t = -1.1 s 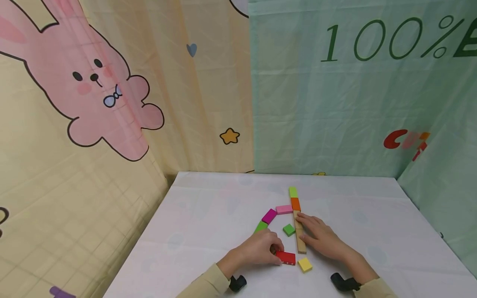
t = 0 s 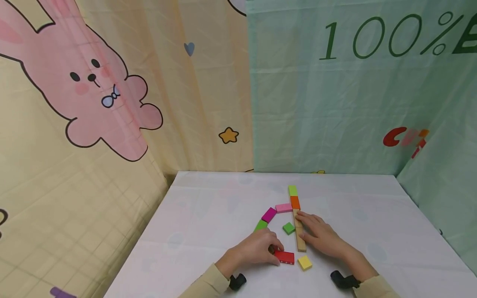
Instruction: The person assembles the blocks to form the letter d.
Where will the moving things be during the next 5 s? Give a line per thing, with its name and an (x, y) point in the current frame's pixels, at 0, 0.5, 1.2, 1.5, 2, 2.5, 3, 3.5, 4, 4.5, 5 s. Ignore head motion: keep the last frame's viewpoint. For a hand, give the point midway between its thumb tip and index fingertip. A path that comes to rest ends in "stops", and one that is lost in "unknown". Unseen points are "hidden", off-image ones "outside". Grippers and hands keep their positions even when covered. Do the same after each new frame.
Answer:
green square block: (288, 228) (288, 228) (288, 228) (288, 228) (288, 229) (288, 230) (288, 231) (290, 238) (292, 244) (295, 253) (301, 258)
left hand: (282, 261) (282, 260) (278, 241) (274, 236) (273, 240) stops

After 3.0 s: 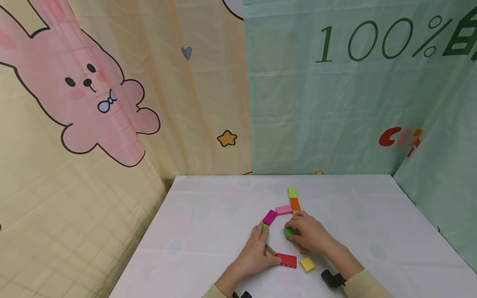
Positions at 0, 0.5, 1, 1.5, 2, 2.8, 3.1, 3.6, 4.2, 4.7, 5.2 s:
green square block: (289, 233) (291, 239) (294, 246) (297, 255) (303, 260) (301, 259) (300, 259) (298, 261) stops
right hand: (285, 236) (288, 243) (290, 250) (293, 261) (298, 266) (296, 266) (295, 266) (293, 268) (292, 270) (288, 270) (286, 271)

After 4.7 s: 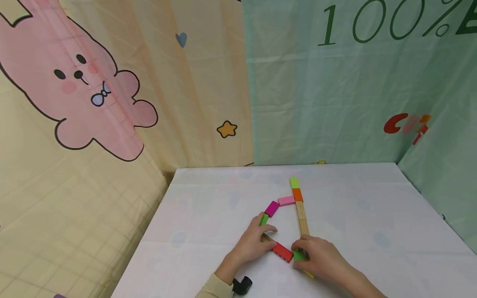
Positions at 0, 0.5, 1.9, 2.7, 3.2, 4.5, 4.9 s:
yellow square block: (310, 275) (310, 275) (310, 275) (310, 275) (310, 268) (311, 261) (310, 254)
right hand: (291, 262) (289, 263) (290, 257) (300, 264) (304, 271) (306, 260) (305, 257)

